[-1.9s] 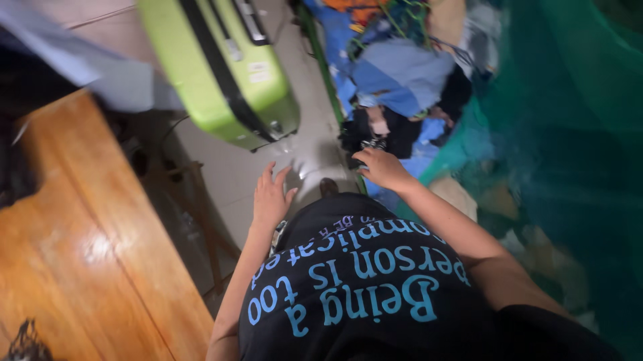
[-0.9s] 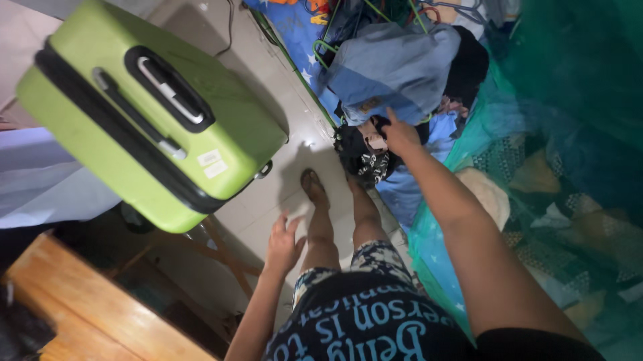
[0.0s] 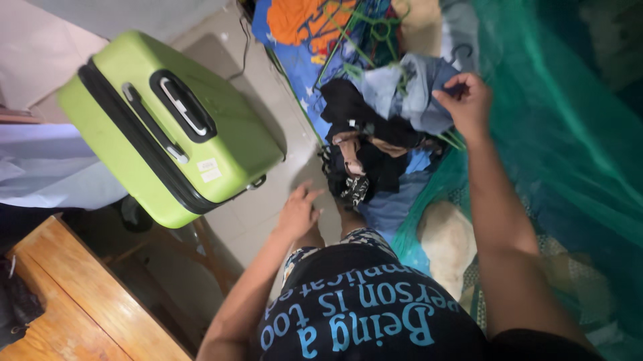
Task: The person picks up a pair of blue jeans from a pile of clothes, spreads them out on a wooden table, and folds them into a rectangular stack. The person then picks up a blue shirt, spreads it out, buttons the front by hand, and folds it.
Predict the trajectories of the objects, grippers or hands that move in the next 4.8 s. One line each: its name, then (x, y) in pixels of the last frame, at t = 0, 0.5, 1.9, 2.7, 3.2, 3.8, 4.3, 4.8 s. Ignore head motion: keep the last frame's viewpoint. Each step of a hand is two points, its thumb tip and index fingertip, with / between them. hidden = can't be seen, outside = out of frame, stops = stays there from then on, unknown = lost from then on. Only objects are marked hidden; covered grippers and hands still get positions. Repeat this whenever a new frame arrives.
two-tone blue denim shirt: (410, 92) (406, 115) (364, 86) (312, 137) (329, 161) (302, 299) (217, 355) outside
bunch of green plastic hangers: (400, 95) (389, 141) (349, 109) (409, 96) (411, 166) (411, 166) (411, 166) hidden
left hand: (320, 212)/(321, 190) (369, 135)/(359, 104) (300, 77)/(297, 58) (260, 117)/(260, 109) (286, 174)/(292, 155) (285, 334)/(258, 312) outside outside
right hand: (435, 92)/(449, 85) (432, 94)/(451, 93) (466, 33)/(483, 23) (486, 117)/(491, 108) (360, 182)/(364, 161) (309, 275)/(289, 281) (222, 330)/(196, 335) outside/(208, 337)

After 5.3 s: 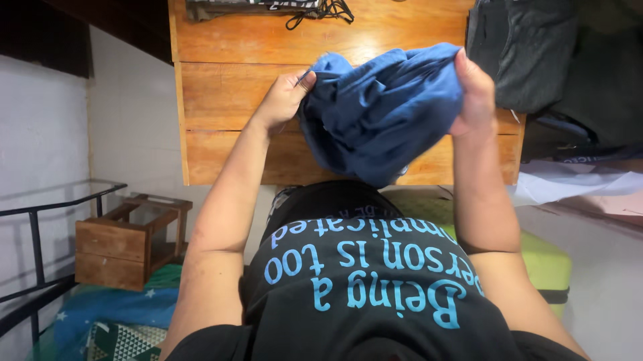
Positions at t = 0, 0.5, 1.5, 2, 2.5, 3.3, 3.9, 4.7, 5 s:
two-tone blue denim shirt: (380, 112) (358, 105) (431, 104) (351, 111) (343, 107) (444, 58) (390, 74) (383, 106) (382, 100)
left hand: (314, 75)/(330, 83) (364, 120)/(374, 81) (292, 38)/(305, 33) (311, 95)/(324, 66) (339, 145)/(340, 140) outside (389, 127)/(397, 94) (338, 142)/(349, 130) (371, 106)/(382, 75)
right hand: (462, 55)/(436, 56) (394, 84)/(384, 84) outside/(627, 101) (403, 130)/(417, 125) (367, 159)/(380, 138) outside/(618, 22) (432, 87)/(415, 84) (425, 112)/(428, 120) (410, 122)/(437, 118)

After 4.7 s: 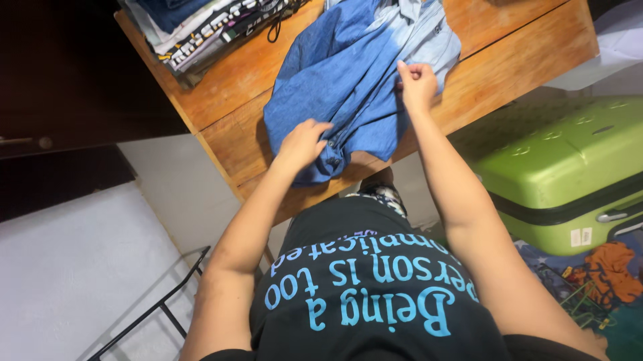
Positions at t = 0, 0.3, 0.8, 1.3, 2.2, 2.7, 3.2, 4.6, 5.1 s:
two-tone blue denim shirt: (352, 85) (349, 79) (365, 72) (367, 73) (375, 76) (374, 81) (365, 86) (352, 112) (355, 112)
left hand: (324, 145)/(329, 127) (338, 94)/(331, 60) (309, 112)/(304, 116) (330, 67)/(316, 61) (362, 60)/(357, 53) (348, 79)/(346, 76) (343, 62)/(346, 65) (364, 100)/(355, 98) (357, 104)/(349, 97)
right hand: (400, 65)/(409, 70) (392, 82)/(418, 63) (427, 57)/(432, 32) (396, 34)/(403, 33) (389, 39)/(400, 24) (396, 49)/(403, 54) (391, 27)/(398, 25) (367, 103)/(366, 97) (369, 102)/(369, 98)

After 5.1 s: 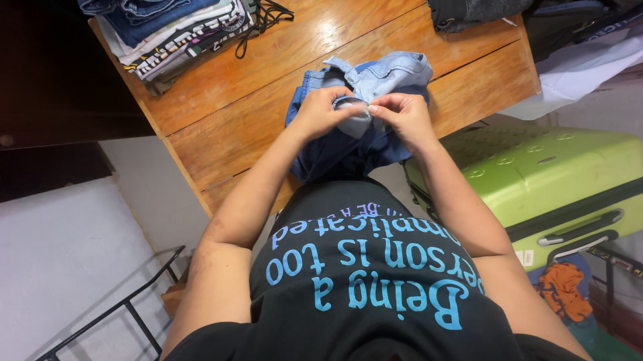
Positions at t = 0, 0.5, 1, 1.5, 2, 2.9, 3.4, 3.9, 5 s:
two-tone blue denim shirt: (357, 118) (357, 119) (357, 121) (357, 119) (358, 118) (357, 120) (361, 121) (349, 118) (352, 104)
left hand: (359, 110)/(352, 103) (362, 114)/(352, 105) (362, 116)/(358, 106) (360, 106)/(357, 97) (360, 103)/(358, 95) (357, 94)/(360, 99) (357, 101)/(358, 103) (338, 72)/(340, 78) (341, 126)/(338, 122)
right hand: (371, 110)/(371, 106) (371, 108)/(370, 107) (375, 107)/(372, 108) (371, 98)/(374, 95) (374, 93)/(375, 93) (366, 100)/(370, 100) (367, 97)/(370, 98) (378, 98)/(378, 96) (359, 113)/(363, 106)

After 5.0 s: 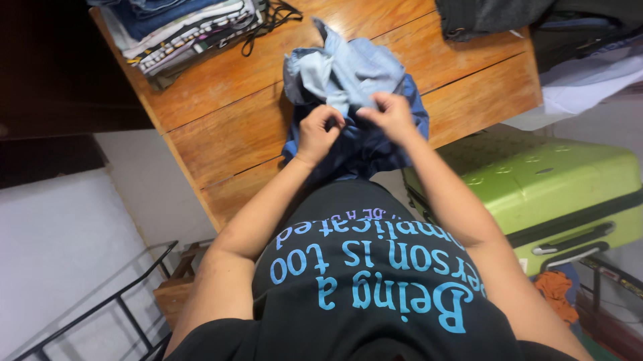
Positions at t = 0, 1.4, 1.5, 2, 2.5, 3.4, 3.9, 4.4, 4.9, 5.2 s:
left hand: (342, 124)/(339, 120) (339, 118)/(334, 118) (341, 119)/(340, 119) (342, 120)/(339, 119) (347, 116)/(344, 114) (353, 111)/(349, 105) (355, 113)/(350, 108) (353, 111)/(344, 100) (346, 102)/(347, 102) (336, 82)/(338, 84)
right hand: (361, 112)/(365, 105) (348, 114)/(356, 116) (348, 115)/(354, 118) (353, 115)/(362, 118) (356, 113)/(360, 116) (357, 105)/(359, 106) (359, 102)/(359, 107) (359, 101)/(357, 102) (358, 100)/(357, 100) (352, 112)/(353, 96)

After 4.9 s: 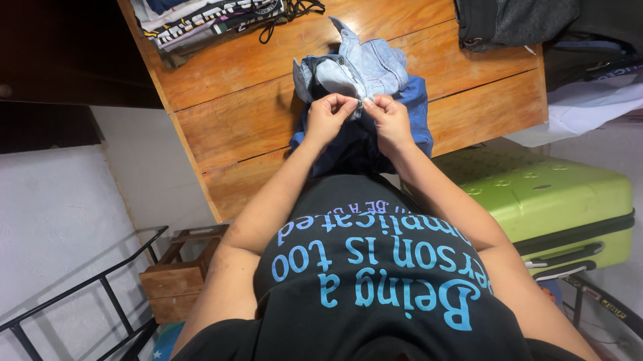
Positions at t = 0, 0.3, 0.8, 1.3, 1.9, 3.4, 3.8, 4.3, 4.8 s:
left hand: (355, 103)/(355, 103) (346, 83)/(348, 84) (354, 104)/(339, 96) (347, 99)/(343, 91) (350, 100)/(344, 97) (360, 106)/(356, 101) (360, 104)/(352, 98) (365, 104)/(360, 103) (355, 97)/(359, 97)
right hand: (366, 102)/(365, 103) (360, 113)/(363, 98) (373, 97)/(369, 89) (367, 99)/(367, 94) (361, 99)/(369, 104) (366, 93)/(366, 103) (368, 97)/(364, 97) (372, 88)/(369, 94) (379, 110)/(385, 103)

